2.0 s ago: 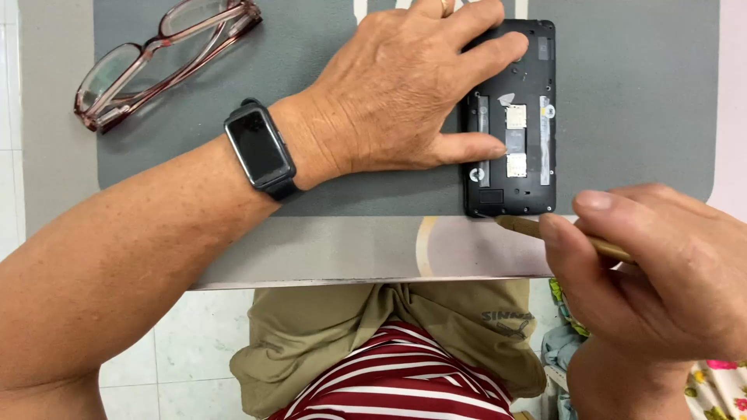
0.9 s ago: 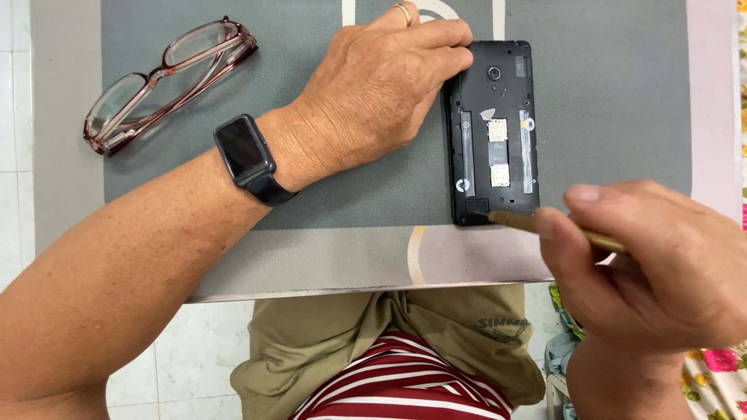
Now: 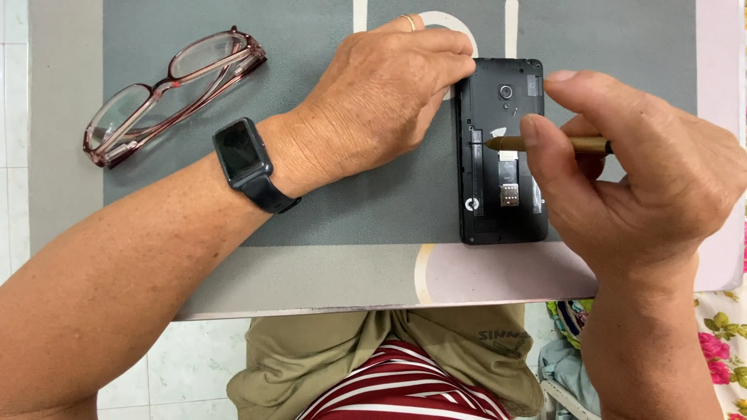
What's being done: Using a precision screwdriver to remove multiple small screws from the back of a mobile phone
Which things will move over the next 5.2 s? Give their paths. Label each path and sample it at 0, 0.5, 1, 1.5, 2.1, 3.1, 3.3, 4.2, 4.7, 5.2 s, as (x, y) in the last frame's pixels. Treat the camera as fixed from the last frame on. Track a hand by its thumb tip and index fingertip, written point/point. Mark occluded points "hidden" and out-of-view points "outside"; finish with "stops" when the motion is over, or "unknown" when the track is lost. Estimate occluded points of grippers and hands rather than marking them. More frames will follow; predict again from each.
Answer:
brass precision screwdriver: (546, 144) (536, 138) (528, 114) (491, 134) (511, 134) (512, 118) (531, 110) (527, 117) (528, 120) (511, 119)
black phone with back cover off: (502, 152) (502, 154) (499, 151) (490, 142) (496, 134) (489, 142) (489, 139) (483, 141) (486, 139) (490, 138)
left hand: (442, 79)/(447, 92) (441, 78)/(443, 93) (412, 82)/(443, 93) (433, 92)/(452, 90) (433, 116)/(464, 84) (408, 92)/(478, 88) (410, 93)/(474, 93) (422, 62)/(414, 85) (480, 112)/(435, 56) (480, 110)/(437, 74)
right hand: (543, 98)/(560, 86) (538, 105)/(526, 96) (520, 69)/(512, 71) (529, 105)/(484, 118) (504, 135)/(515, 119) (525, 114)/(504, 91) (507, 104)/(524, 67) (521, 117)/(521, 75) (513, 98)/(527, 84) (541, 90)/(513, 85)

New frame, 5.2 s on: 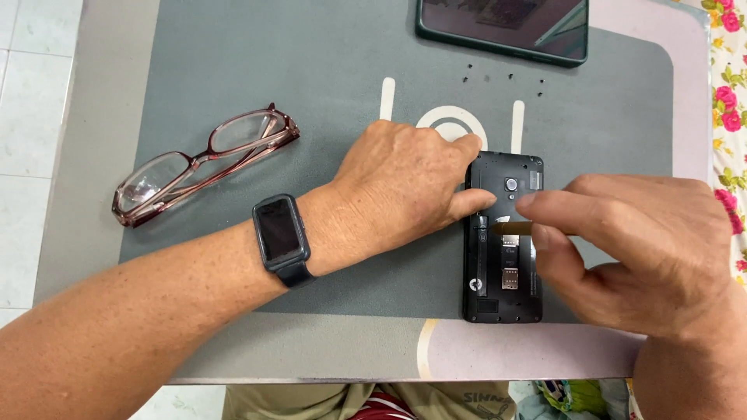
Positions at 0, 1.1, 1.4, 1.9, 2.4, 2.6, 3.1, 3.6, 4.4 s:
black phone with back cover off: (503, 237) (515, 243) (515, 243) (515, 243) (519, 246) (518, 244) (506, 239) (512, 239) (515, 241)
left hand: (490, 199)/(452, 161) (436, 96)/(434, 102) (434, 98)/(432, 105) (418, 149)/(408, 152) (405, 182)/(480, 177) (423, 188)/(480, 183) (431, 189)/(479, 184) (419, 189)/(474, 186) (421, 194)/(479, 188)
right hand: (552, 207)/(529, 202) (555, 224)/(520, 224) (540, 211)/(520, 213) (535, 212)/(495, 216) (549, 212)/(532, 221) (558, 220)/(523, 229) (540, 230)/(529, 236) (548, 205)/(528, 217) (558, 203)/(529, 213)

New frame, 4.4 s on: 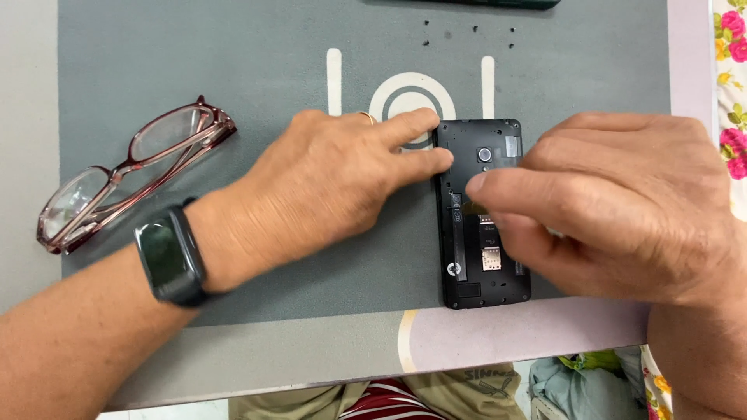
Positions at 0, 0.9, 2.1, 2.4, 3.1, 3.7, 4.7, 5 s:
left hand: (379, 172)/(441, 159) (370, 170)/(440, 160) (378, 165)/(440, 161) (378, 168)/(429, 162) (370, 171)/(439, 158) (354, 153)/(422, 162) (357, 160)/(437, 161) (365, 162)/(436, 160)
right hand: (518, 167)/(483, 183) (473, 193)/(483, 182) (495, 191)/(460, 205) (469, 223)/(456, 204) (471, 202)/(455, 185) (483, 181)/(474, 171) (528, 193)/(477, 207) (503, 192)/(465, 200)

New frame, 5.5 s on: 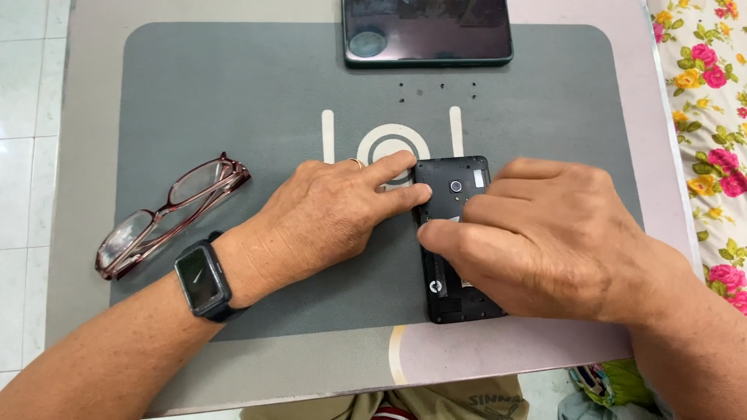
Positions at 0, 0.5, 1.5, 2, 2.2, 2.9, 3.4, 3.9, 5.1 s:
left hand: (358, 200)/(419, 192) (363, 200)/(421, 192) (365, 202)/(420, 193) (360, 200)/(422, 193) (367, 204)/(424, 193) (373, 204)/(428, 192) (360, 197)/(421, 192) (367, 204)/(423, 191) (370, 203)/(425, 192)
right hand: (456, 218)/(440, 234) (451, 214)/(443, 228) (463, 213)/(438, 237) (457, 221)/(438, 236) (444, 230)/(448, 232) (454, 213)/(450, 223) (456, 215)/(446, 231) (440, 229)/(451, 229) (474, 215)/(445, 229)

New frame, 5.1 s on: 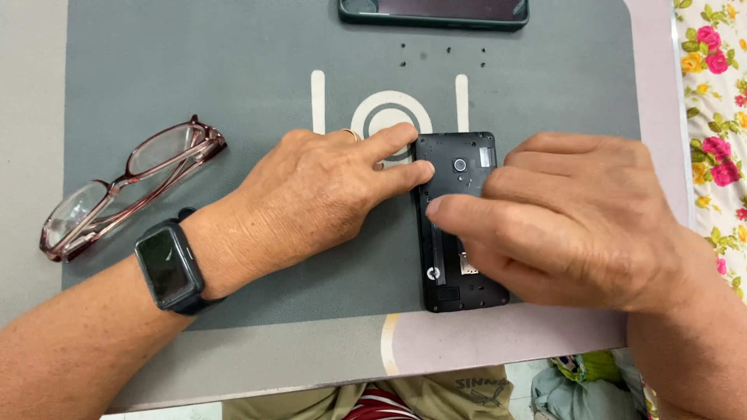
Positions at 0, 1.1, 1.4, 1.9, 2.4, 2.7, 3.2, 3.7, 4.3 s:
brass precision screwdriver: hidden hidden hidden hidden (441, 216) (447, 216) (530, 174) (513, 51) (479, 59)
left hand: (358, 179)/(420, 170) (362, 176)/(418, 168) (366, 180)/(419, 168) (366, 181)/(419, 168) (362, 181)/(417, 171) (360, 177)/(418, 171) (353, 175)/(418, 170) (358, 121)/(385, 106) (398, 85)/(410, 69)
right hand: (479, 197)/(446, 212) (466, 200)/(442, 205) (466, 196)/(441, 196) (473, 195)/(443, 197) (457, 189)/(448, 186) (475, 189)/(441, 192) (509, 159)/(517, 122) (523, 30)/outside (485, 43)/outside

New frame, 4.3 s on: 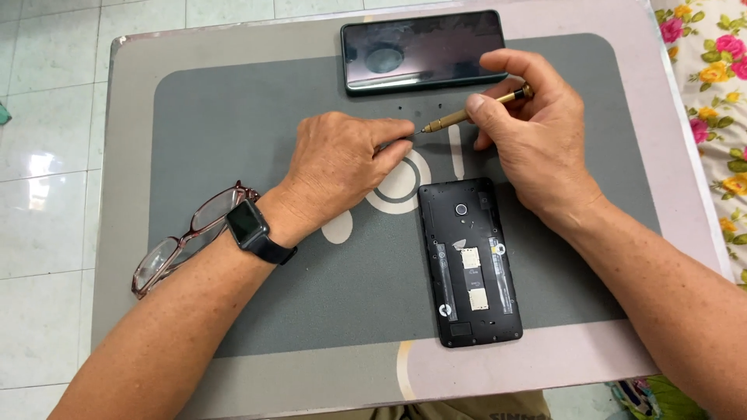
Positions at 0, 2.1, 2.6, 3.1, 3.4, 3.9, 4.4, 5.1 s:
brass precision screwdriver: (469, 113) hidden (589, 248) (634, 290) (610, 285) (610, 285) (601, 287) (540, 286)
black phone with back cover off: (469, 261) (460, 234) (465, 241) (466, 239) (469, 240) stops
left hand: (403, 141)/(412, 126) (464, 337)/(455, 211) (472, 344)/(467, 226) (472, 341)/(468, 223) (478, 338)/(466, 232) (478, 337)/(474, 255) (478, 338)/(475, 255) (478, 336)/(468, 242)
right hand: (472, 101)/(481, 62) (677, 99)/(670, 115) (550, 215)/(565, 213) (632, 247)/(670, 252) (608, 239)/(635, 239) (610, 242)/(643, 238) (595, 248)/(620, 248) (565, 243)/(554, 261)

